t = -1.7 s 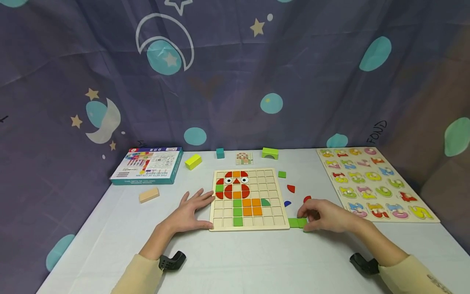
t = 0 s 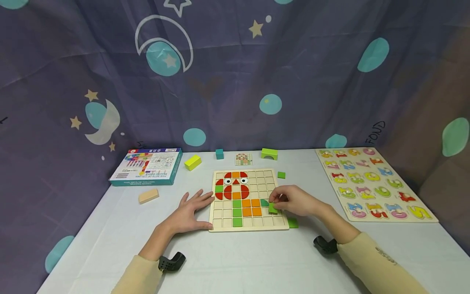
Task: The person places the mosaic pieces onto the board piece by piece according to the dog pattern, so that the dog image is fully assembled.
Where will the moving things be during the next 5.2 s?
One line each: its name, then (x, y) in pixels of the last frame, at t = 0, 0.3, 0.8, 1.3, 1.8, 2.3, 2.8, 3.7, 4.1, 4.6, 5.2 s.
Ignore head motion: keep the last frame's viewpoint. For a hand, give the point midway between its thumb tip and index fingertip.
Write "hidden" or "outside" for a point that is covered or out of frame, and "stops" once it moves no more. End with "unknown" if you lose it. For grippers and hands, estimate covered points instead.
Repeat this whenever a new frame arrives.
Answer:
green square tile: (292, 223) (292, 223) (292, 223) (292, 223) (292, 223) (292, 222) (295, 224) (269, 217) stops
right hand: (279, 206) (274, 208) (273, 210) (283, 209) (295, 218) (297, 225) (299, 223) (276, 216) (274, 220) (279, 204) (293, 190)

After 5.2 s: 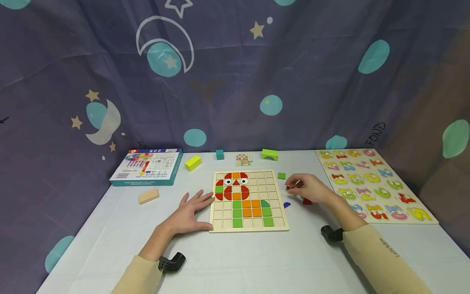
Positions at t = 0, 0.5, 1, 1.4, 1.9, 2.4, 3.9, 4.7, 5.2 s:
red quarter-circle tile: (291, 188) (291, 190) (293, 190) (296, 192) (300, 193) (291, 189) (252, 181) stops
right hand: (293, 190) (296, 189) (297, 193) (301, 195) (305, 197) (297, 188) (257, 181) (279, 173) (287, 174)

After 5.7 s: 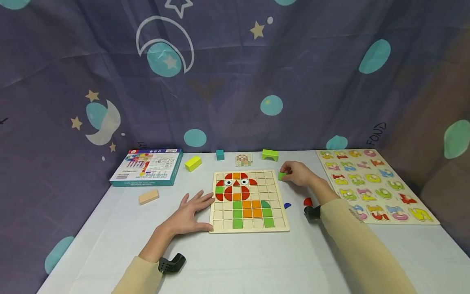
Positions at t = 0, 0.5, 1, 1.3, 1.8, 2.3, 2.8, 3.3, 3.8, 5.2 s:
green square tile: (282, 176) (275, 178) (261, 186) (254, 187) stops
right hand: (289, 176) (282, 175) (268, 183) (262, 185) (261, 188) (260, 189) (267, 186) (289, 191) (310, 198) (308, 204)

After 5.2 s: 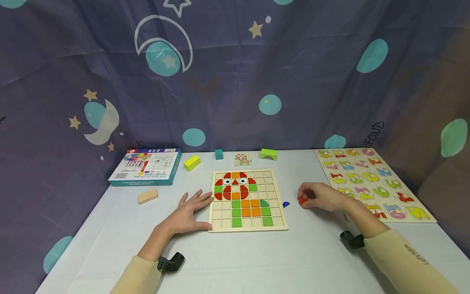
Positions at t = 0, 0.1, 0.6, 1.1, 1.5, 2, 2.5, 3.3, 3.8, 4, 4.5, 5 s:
red quarter-circle tile: (303, 200) (302, 201) (280, 194) (258, 192) (254, 194) stops
right hand: (307, 203) (306, 202) (285, 193) (263, 190) (260, 193) (259, 196) (267, 192) (292, 204) (292, 207) (292, 207) (296, 206) (295, 209)

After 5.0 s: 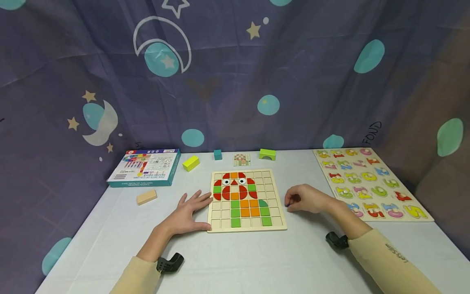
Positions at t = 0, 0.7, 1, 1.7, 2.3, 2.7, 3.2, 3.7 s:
blue semicircle tile: hidden (288, 207) (288, 208) (281, 202) (272, 202) (271, 204) (271, 203) hidden
right hand: (294, 209) (295, 211) (295, 212) (287, 206) (278, 205) stops

